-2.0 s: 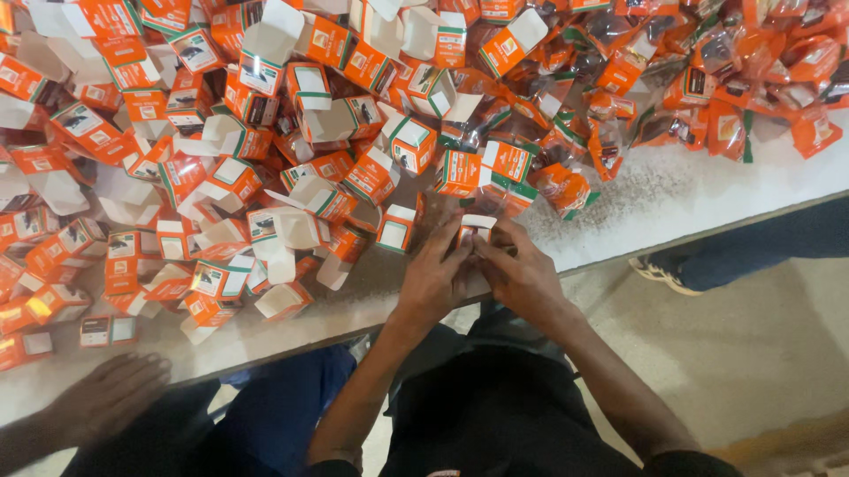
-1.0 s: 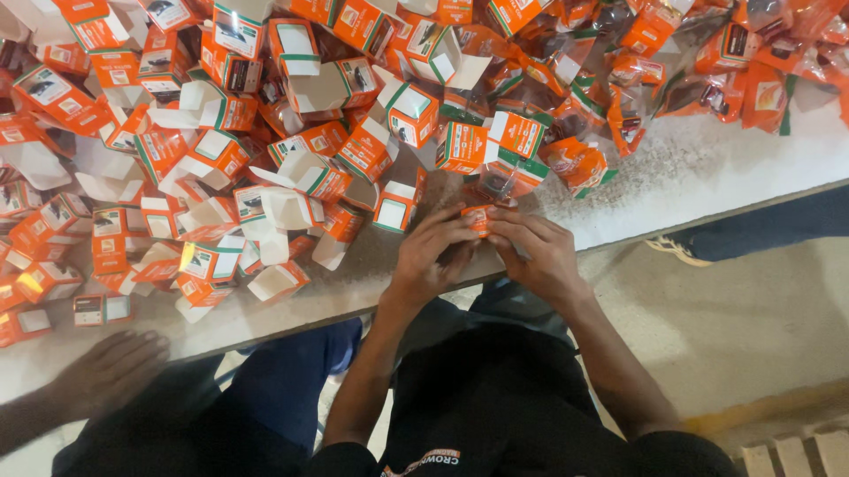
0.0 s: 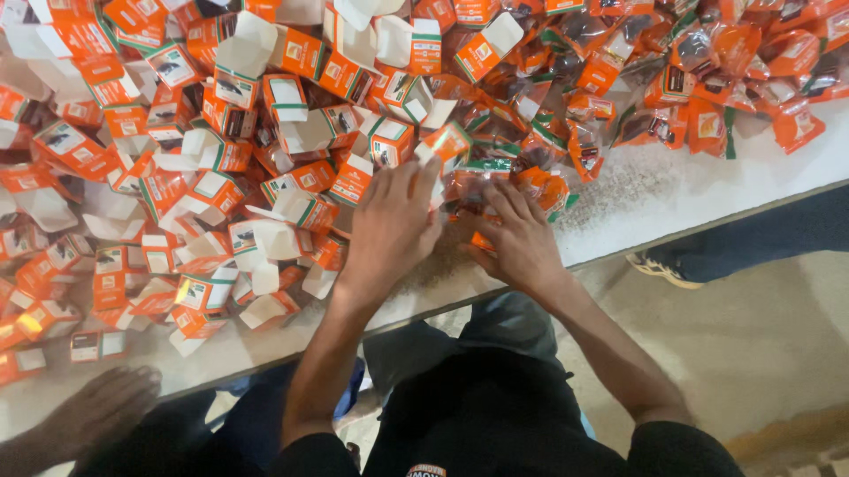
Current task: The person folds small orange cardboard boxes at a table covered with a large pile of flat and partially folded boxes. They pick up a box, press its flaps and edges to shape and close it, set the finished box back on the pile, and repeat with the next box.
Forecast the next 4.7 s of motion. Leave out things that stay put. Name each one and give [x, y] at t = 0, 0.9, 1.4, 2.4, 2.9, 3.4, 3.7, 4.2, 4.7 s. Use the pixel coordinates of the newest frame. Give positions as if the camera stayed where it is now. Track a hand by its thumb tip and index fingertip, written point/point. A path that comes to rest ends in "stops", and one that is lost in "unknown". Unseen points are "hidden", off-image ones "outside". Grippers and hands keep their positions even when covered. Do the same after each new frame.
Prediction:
small orange cardboard box: [484, 240] hidden hidden [537, 198] stops
small orange cardboard box: [435, 179] [400, 207] [426, 245] [478, 245] [478, 248] [477, 254] [491, 246] stops
small orange cardboard box: [447, 144] [426, 165] [435, 202] stops
orange and green plastic packet: [483, 180] [526, 189] [488, 207] [476, 236] [471, 251] [474, 255] [486, 246] hidden hidden
left hand: [430, 215]/[429, 163] [423, 216]/[379, 157] [444, 273]/[404, 220] [492, 275]/[476, 233] [487, 271]/[470, 233] [495, 278]/[473, 230] [499, 289]/[476, 227] [482, 245]/[471, 237] [474, 271]/[477, 240]
right hand: [468, 246]/[464, 214] [541, 208]/[555, 145] [498, 210]/[505, 165] [482, 263]/[485, 236] [475, 258]/[486, 250] [491, 275]/[487, 239] [505, 266]/[509, 243] [496, 280]/[506, 247] [483, 285]/[485, 246]

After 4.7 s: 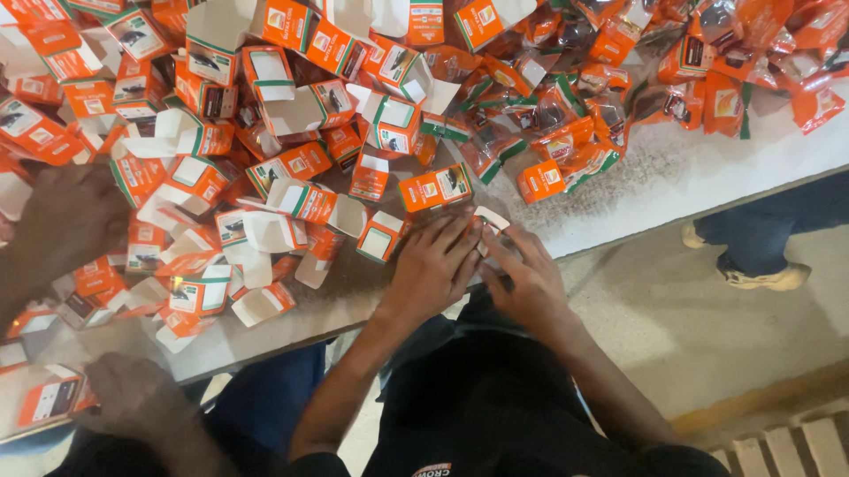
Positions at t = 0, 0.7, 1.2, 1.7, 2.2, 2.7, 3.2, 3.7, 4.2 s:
small orange cardboard box: [486, 231] [483, 230] [477, 246] [476, 236] [479, 238] [654, 153] [677, 137] stops
small orange cardboard box: [435, 188] [435, 188] [435, 188] [435, 188] [435, 188] [449, 190] [478, 256] [474, 230] [476, 231]
orange and green plastic packet: [578, 154] [578, 154] [578, 154] [578, 154] [578, 154] [578, 154] [578, 154] [576, 142] [633, 131]
left hand: [473, 255]/[477, 223] [478, 248]/[479, 237] [472, 254]/[473, 244] [474, 257]/[469, 245] [474, 261]/[474, 253] [413, 205]/[423, 183] [470, 302]/[444, 228] [478, 255]/[449, 216] [481, 261]/[459, 215]
right hand: [482, 268]/[485, 229] [491, 253]/[485, 233] [484, 261]/[481, 238] [488, 251]/[484, 239] [493, 267]/[483, 252] [621, 198]/[644, 158] [475, 249]/[482, 238] [572, 176]/[556, 130] [628, 154]/[646, 113]

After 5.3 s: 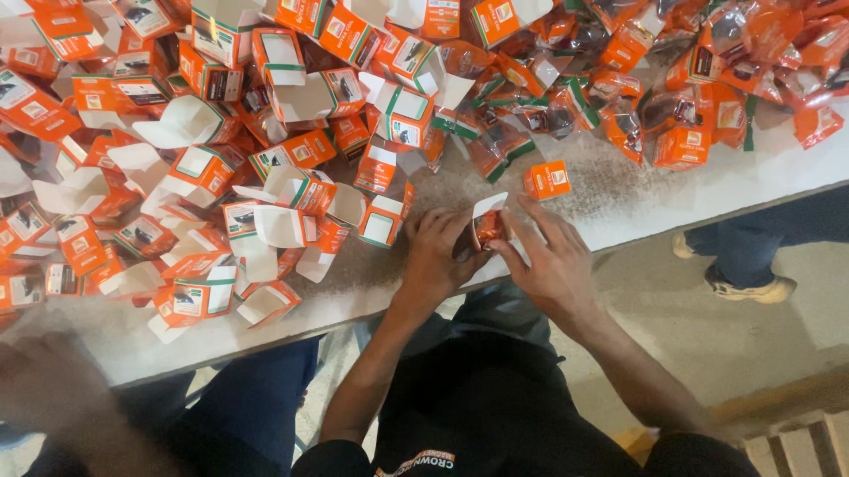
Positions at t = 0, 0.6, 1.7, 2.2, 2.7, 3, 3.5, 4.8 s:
small orange cardboard box: [547, 180] [547, 180] [547, 180] [547, 180] [547, 180] [563, 149] stops
small orange cardboard box: [488, 225] [478, 218] [472, 236] [469, 234] [475, 231] [608, 132] stops
small orange cardboard box: [381, 221] [381, 221] [381, 221] [381, 221] [381, 221] [377, 219] [445, 233] [472, 228]
small orange cardboard box: [375, 170] [375, 170] [375, 170] [375, 170] [375, 170] [375, 170] [397, 172] [399, 204]
orange and green plastic packet: [500, 150] [500, 150] [500, 150] [500, 150] [500, 150] [500, 150] [492, 169] [476, 240]
left hand: [490, 255]/[474, 210] [482, 244]/[460, 207] [463, 259]/[457, 229] [471, 252]/[467, 236] [456, 270]/[467, 250] [403, 231]/[387, 188] [459, 245]/[440, 240] [486, 269]/[477, 212]
right hand: [492, 242]/[504, 211] [483, 257]/[505, 206] [491, 246]/[495, 252] [482, 249]/[479, 237] [476, 255]/[483, 242] [561, 180]/[576, 149] [495, 199]/[494, 152] [480, 267]/[484, 232]

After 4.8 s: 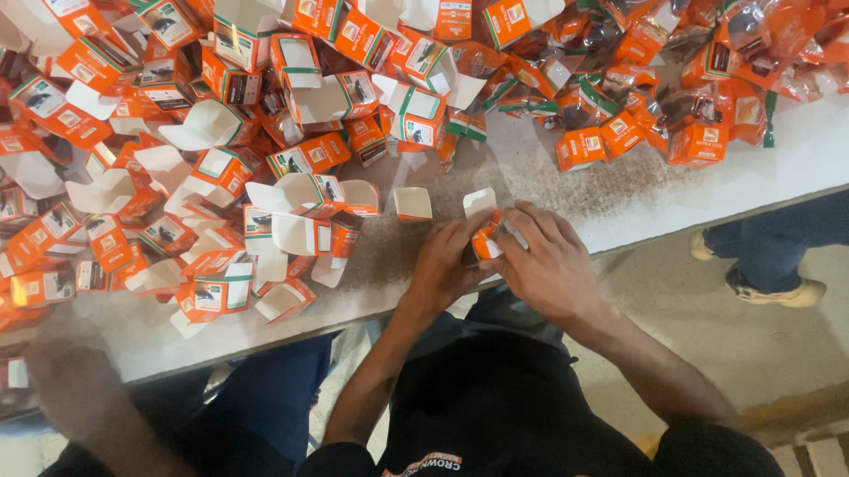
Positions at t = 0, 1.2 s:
left hand: [498, 269]/[489, 212] [481, 254]/[468, 207]
right hand: [492, 267]/[496, 232] [473, 277]/[483, 230]

